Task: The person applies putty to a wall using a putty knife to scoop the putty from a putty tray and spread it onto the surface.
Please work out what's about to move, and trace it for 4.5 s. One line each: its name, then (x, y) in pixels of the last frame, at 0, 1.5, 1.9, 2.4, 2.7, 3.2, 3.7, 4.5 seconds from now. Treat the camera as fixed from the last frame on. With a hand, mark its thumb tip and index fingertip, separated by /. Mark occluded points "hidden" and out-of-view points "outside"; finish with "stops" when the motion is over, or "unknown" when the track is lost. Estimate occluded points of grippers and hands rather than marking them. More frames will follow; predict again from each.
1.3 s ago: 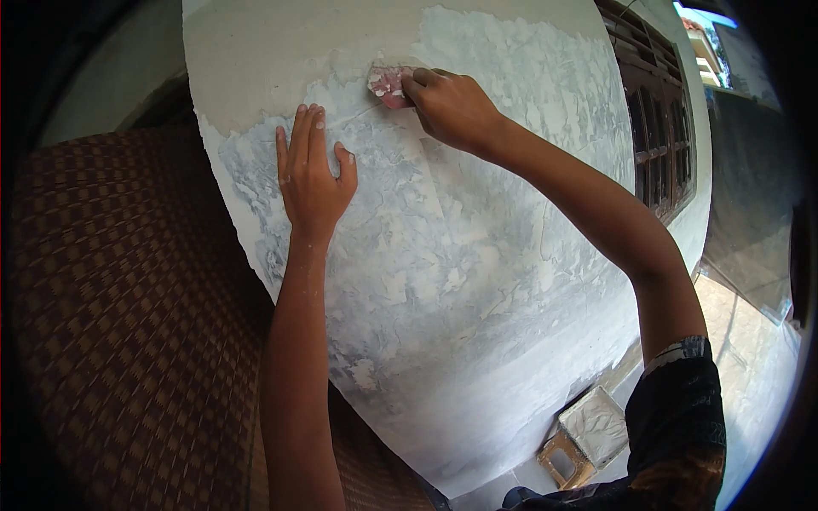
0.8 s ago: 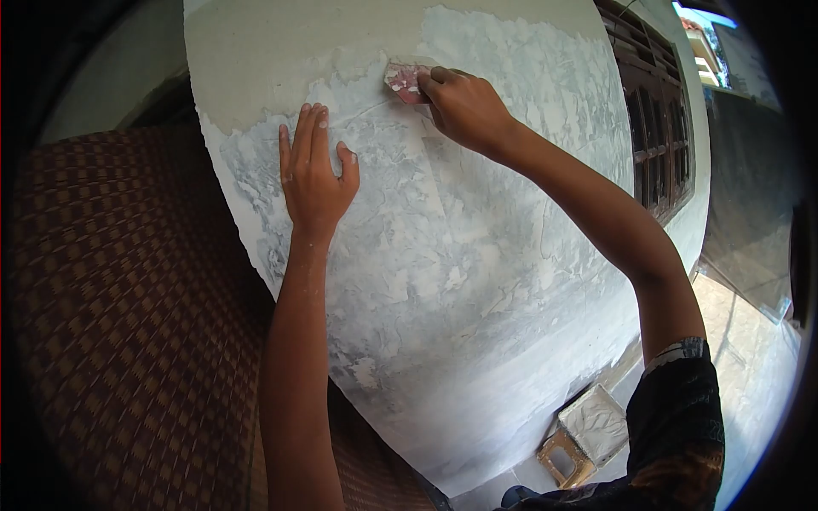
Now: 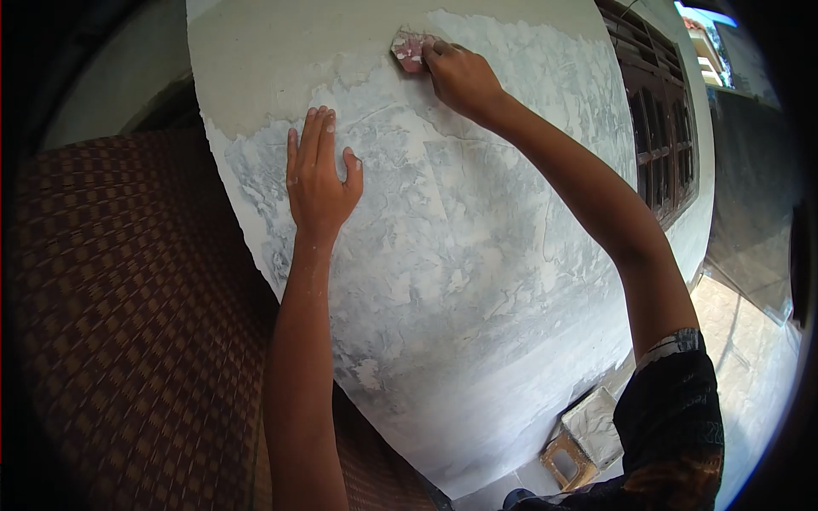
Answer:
pink putty scraper: (412, 51) (402, 103) (393, 61) (383, 94) (376, 40) (372, 56) (385, 20) (402, 84)
right hand: (439, 66)/(435, 59) (433, 118)/(425, 107) (422, 79)/(416, 70) (414, 108)/(406, 100) (407, 52)/(401, 45) (406, 67)/(393, 53) (416, 29)/(407, 21) (431, 101)/(425, 92)

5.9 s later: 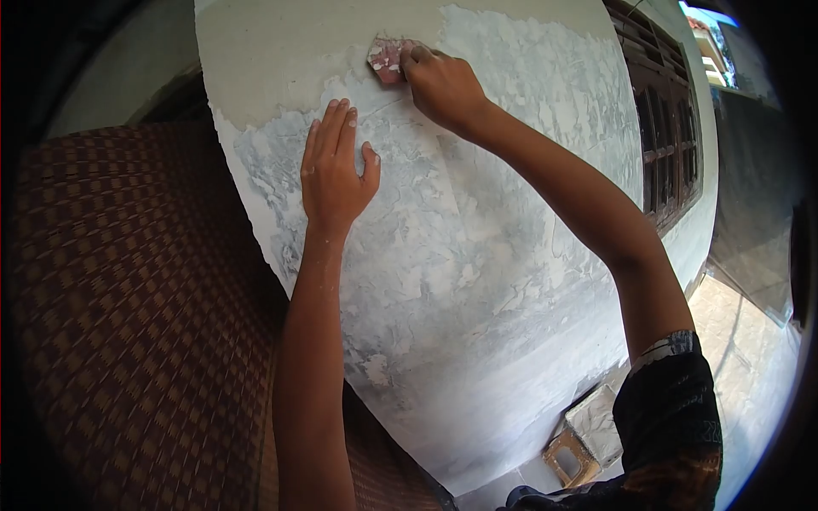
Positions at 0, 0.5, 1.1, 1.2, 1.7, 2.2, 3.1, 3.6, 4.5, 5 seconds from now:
pink putty scraper: (389, 60) (378, 84) (404, 54) (413, 17) (471, 142) (592, 233) (626, 349) (607, 412) (584, 420) (578, 422)
right hand: (418, 76)/(413, 66) (412, 95)/(402, 84) (433, 68)/(424, 58) (441, 36)/(436, 29) (487, 162)/(479, 156) (599, 235)/(589, 243) (633, 345)/(626, 350) (608, 413)/(606, 416) (580, 421)/(582, 425) (577, 419)/(576, 420)

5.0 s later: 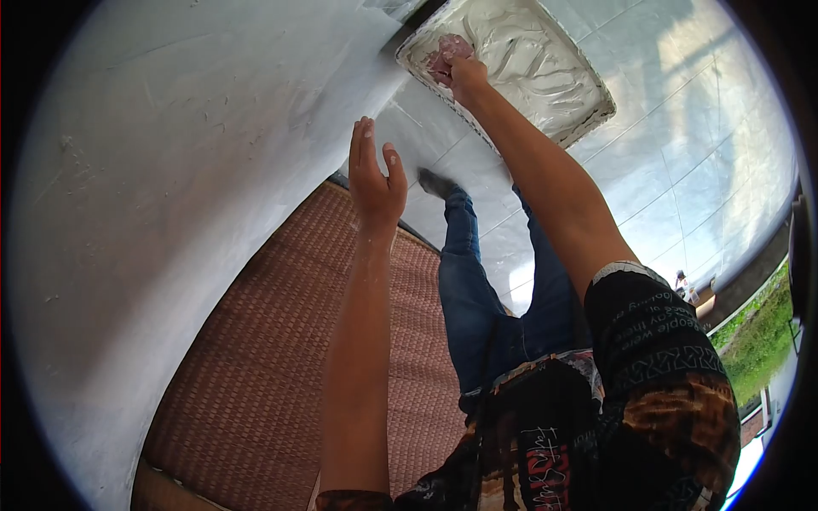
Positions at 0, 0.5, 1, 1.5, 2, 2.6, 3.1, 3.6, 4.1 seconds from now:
pink putty scraper: (449, 57) (472, 67) hidden hidden hidden hidden hidden hidden hidden
left hand: (386, 146)/(372, 120) (342, 179)/(314, 140) unknown
right hand: (444, 52)/(443, 49) (477, 66)/(460, 60) unknown

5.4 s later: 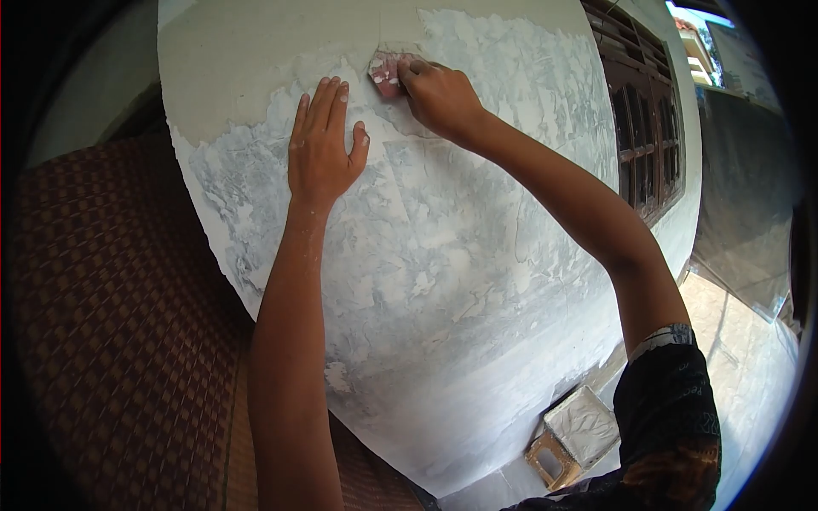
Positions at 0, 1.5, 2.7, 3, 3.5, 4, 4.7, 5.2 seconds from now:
pink putty scraper: (390, 73) (410, 42) (399, 58) (397, 24) (382, 38) (400, 42) (407, 18) (405, 29)
right hand: (411, 87)/(410, 77) (432, 57)/(422, 44) (427, 75)/(416, 63) (417, 40)/(413, 30) (415, 58)/(408, 52) (428, 60)/(420, 52) (430, 40)/(421, 29) (433, 48)/(428, 40)

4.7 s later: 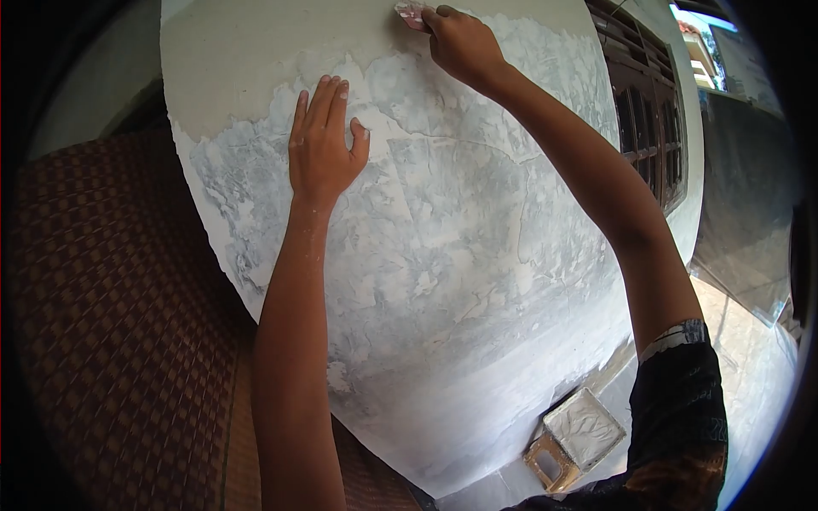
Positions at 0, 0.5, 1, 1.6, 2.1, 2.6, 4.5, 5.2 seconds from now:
pink putty scraper: (413, 15) (410, 26) (405, 47) (391, 60) (393, 19) (395, 21) (400, 91) (395, 40)
right hand: (436, 37)/(426, 26) (438, 46)/(434, 37) (431, 65)/(423, 56) (416, 73)/(408, 59) (416, 39)/(406, 27) (423, 45)/(415, 37) (429, 93)/(418, 77) (416, 57)/(410, 43)

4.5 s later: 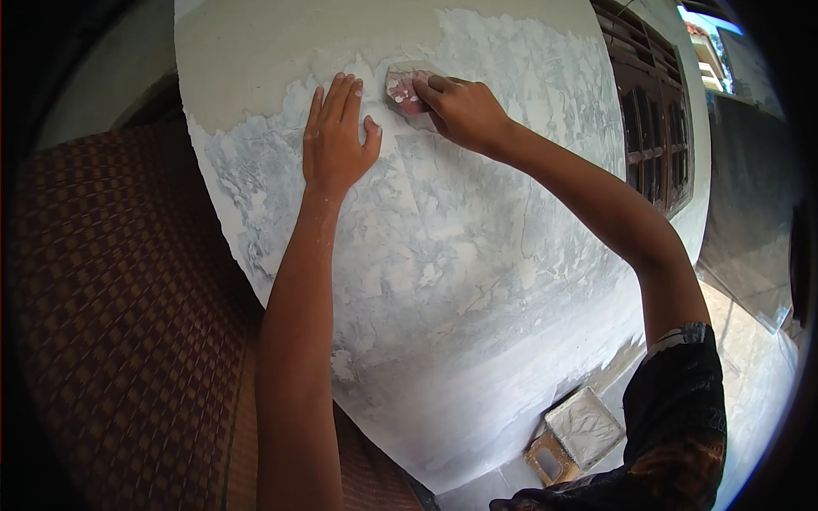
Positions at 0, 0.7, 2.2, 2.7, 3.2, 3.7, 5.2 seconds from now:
pink putty scraper: (408, 89) (403, 40) (418, 37) (417, 28) (421, 36) (424, 70) (420, 38)
right hand: (435, 92)/(425, 76) (423, 56)/(418, 43) (442, 56)/(436, 47) (435, 52)/(431, 42) (441, 58)/(434, 44) (447, 86)/(441, 75) (441, 62)/(438, 51)

